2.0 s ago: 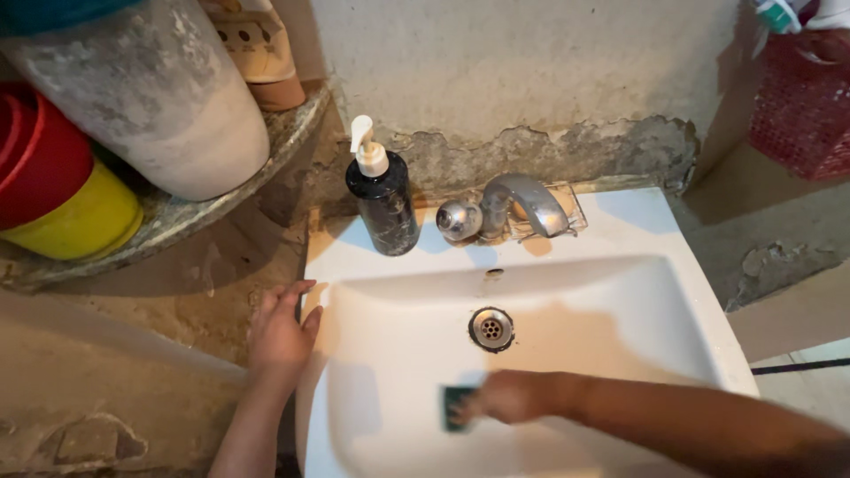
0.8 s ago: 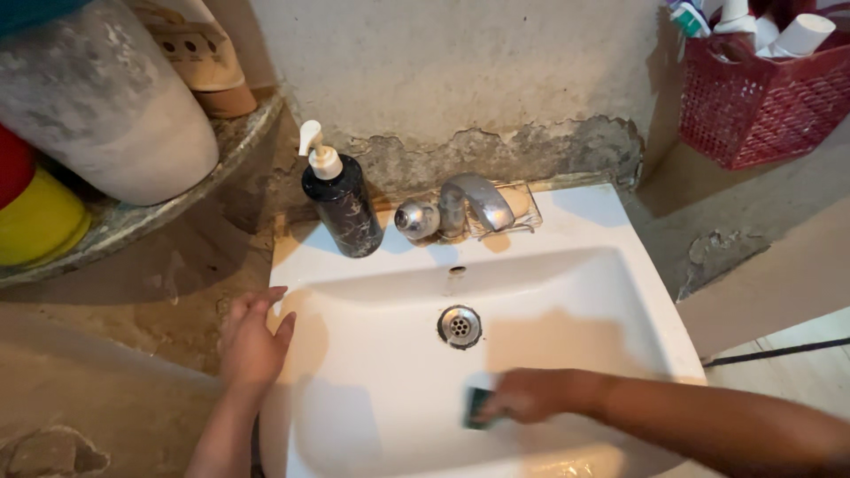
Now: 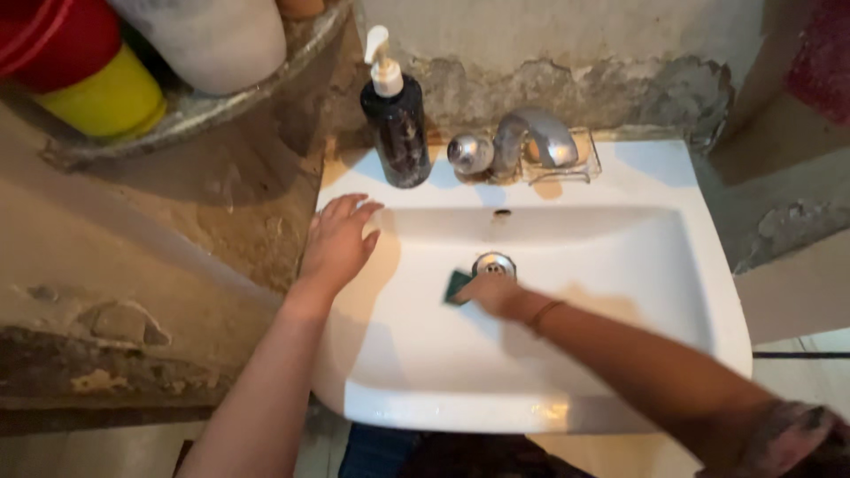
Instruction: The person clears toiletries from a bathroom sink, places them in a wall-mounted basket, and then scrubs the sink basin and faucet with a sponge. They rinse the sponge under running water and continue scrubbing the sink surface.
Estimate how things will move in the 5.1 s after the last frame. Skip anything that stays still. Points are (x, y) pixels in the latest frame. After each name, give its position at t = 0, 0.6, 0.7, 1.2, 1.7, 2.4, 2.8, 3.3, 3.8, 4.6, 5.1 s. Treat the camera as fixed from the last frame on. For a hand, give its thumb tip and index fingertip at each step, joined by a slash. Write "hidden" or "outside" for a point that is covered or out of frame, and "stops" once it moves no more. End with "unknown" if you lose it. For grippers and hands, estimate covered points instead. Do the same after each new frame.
green scouring sponge: (460, 288) (467, 290) (500, 273) (466, 340) (557, 342) hidden hidden (520, 327) (513, 337) (494, 341) (481, 345)
left hand: (375, 236)/(379, 206) (366, 234)/(364, 204) (360, 233)/(357, 204) (356, 232)/(349, 202) (402, 239)/(392, 204) (823, 462)/outside outside unknown
right hand: (471, 297)/(453, 300) (478, 301)/(462, 302) (507, 290)/(498, 290) (488, 352)/(468, 352) (569, 338)/(564, 342) (535, 326)/(516, 324) (572, 355)/(552, 354) (539, 335)/(519, 332) (532, 344)/(514, 340) (536, 345)/(519, 344) (497, 352)/(473, 352)

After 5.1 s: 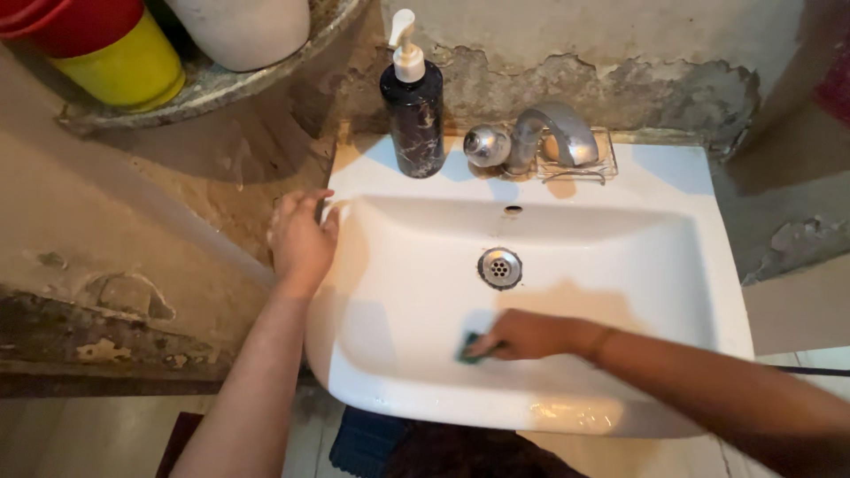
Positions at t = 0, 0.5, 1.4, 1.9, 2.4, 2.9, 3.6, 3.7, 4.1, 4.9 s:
green scouring sponge: (475, 348) (335, 214) (334, 309) (517, 282) (542, 322) (608, 296) (403, 360) (475, 334) (508, 257) (552, 346)
black marbled pump bottle: (414, 118) (414, 118) (414, 118) (398, 146) (698, 167) (715, 129) (700, 133) stops
left hand: (337, 213)/(327, 195) (290, 218)/(291, 209) (377, 175)/(341, 131) (426, 165)/(381, 110) (736, 186)/(667, 130) (746, 153)/(700, 88) (393, 237)/(380, 225) (346, 227)/(334, 214) (325, 198)/(316, 180) (333, 196)/(329, 177)
right hand: (492, 356)/(468, 355) (356, 239)/(332, 223) (360, 326)/(332, 332) (542, 287)/(520, 279) (575, 326)/(544, 323) (623, 309)/(604, 308) (443, 359)/(415, 363) (496, 348)/(467, 351) (514, 272)/(496, 261) (556, 346)/(538, 346)

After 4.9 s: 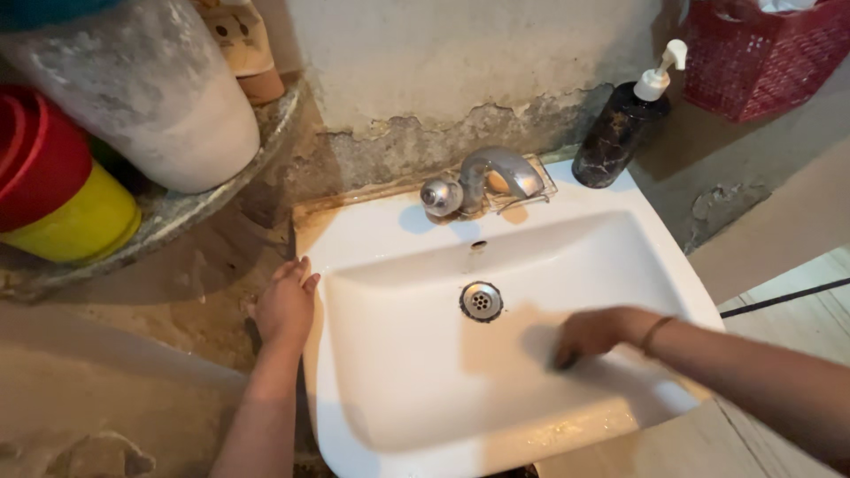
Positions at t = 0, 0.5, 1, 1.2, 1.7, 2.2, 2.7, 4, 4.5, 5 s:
green scouring sponge: (563, 358) (337, 323) (412, 357) (380, 295) (561, 265) (429, 363) (471, 400) (499, 334) (478, 340) (476, 351)
left hand: (316, 276)/(306, 258) (312, 280)/(308, 268) (318, 286)/(311, 265) (317, 293)/(309, 273) (319, 288)/(310, 264) (324, 283)/(314, 259) (321, 288)/(311, 263) stops
right hand: (567, 358)/(551, 362) (364, 341)/(329, 334) (440, 352)/(410, 355) (386, 306)/(372, 284) (549, 284)/(542, 278) (462, 367)/(434, 375) (494, 408)/(465, 408) (513, 345)/(493, 349) (483, 352)/(469, 353) (469, 375)/(463, 369)

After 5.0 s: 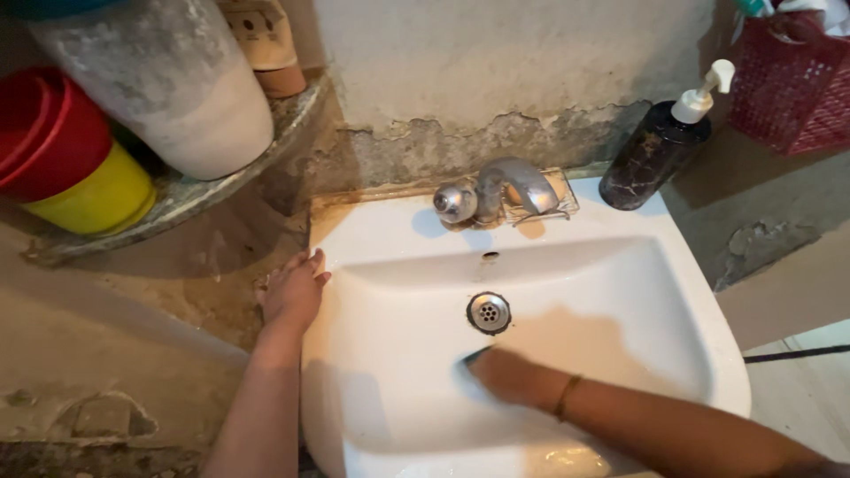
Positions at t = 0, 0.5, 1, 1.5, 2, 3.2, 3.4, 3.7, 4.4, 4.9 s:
green scouring sponge: (475, 357) (382, 411) (436, 444) (345, 416) (579, 430) (717, 339) (662, 246) (671, 333) (592, 280) (535, 288)
right hand: (464, 381)/(460, 374) (413, 408)/(388, 411) (470, 438)/(443, 447) (382, 436)/(345, 437) (647, 446)/(601, 460) (748, 377)/(693, 357) (688, 284)/(663, 264) (661, 349)/(666, 345) (579, 297)/(583, 273) (540, 305)/(541, 297)

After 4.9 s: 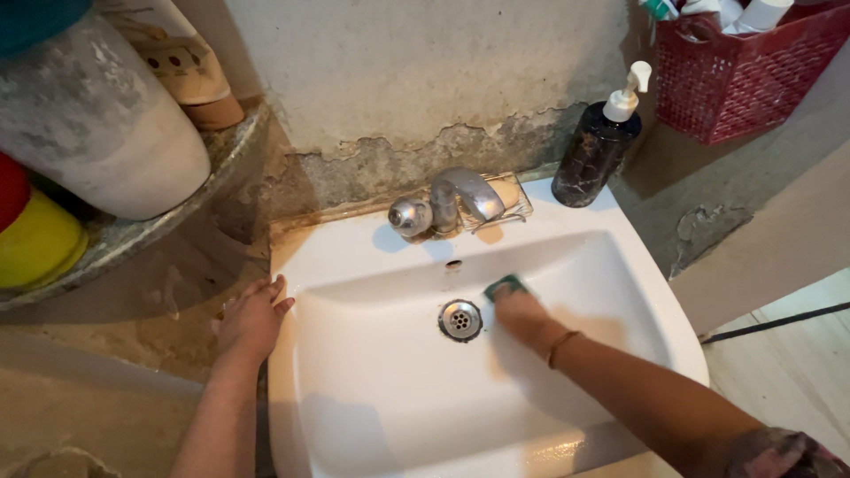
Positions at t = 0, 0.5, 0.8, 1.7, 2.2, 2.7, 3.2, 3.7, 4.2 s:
green scouring sponge: (505, 289) (414, 350) (525, 330) (474, 349) (370, 356) (477, 299) (368, 392) (487, 351) (566, 285)
right hand: (511, 306)/(512, 298) (451, 357)/(447, 346) (470, 347)/(467, 337) (459, 370)/(454, 358) (386, 374)/(374, 361) (476, 308)/(467, 299) (393, 402)/(386, 395) (448, 371)/(451, 371) (502, 325)/(506, 327)

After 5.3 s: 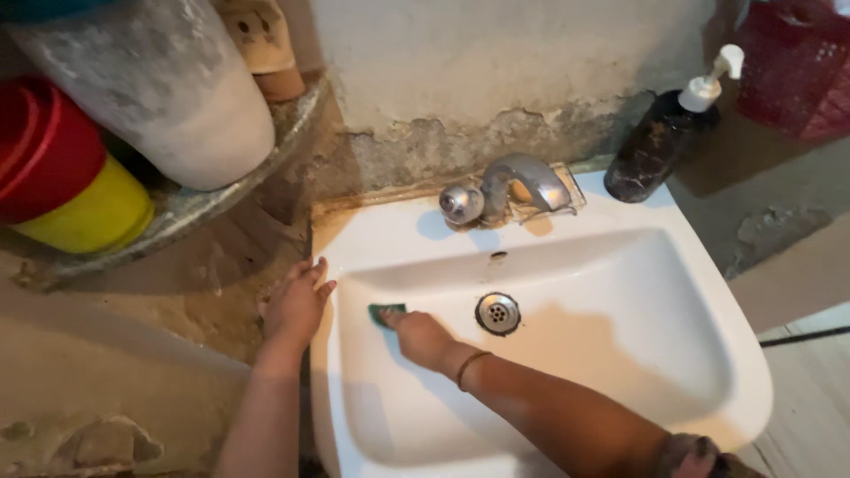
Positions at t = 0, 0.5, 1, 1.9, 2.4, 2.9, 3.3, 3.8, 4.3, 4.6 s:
green scouring sponge: (386, 315) (518, 353) (362, 404) (577, 393) (432, 310) (546, 379) (374, 273) (334, 247) (363, 216) (417, 239)
left hand: (332, 287)/(322, 265) (334, 286)/(325, 264) (331, 290)/(321, 266) (333, 286)/(323, 264) (332, 288)/(322, 265) (335, 283)/(325, 261) (304, 266)/(300, 257) (295, 257)/(291, 240) (316, 258)/(310, 232) (315, 258)/(312, 234)
right hand: (399, 332)/(374, 318) (544, 363)/(526, 367) (396, 412)/(368, 410) (597, 393)/(574, 399) (439, 332)/(433, 328) (555, 375)/(559, 374) (397, 292)/(379, 275) (357, 258)/(335, 248) (377, 238)/(363, 225) (418, 248)/(417, 229)

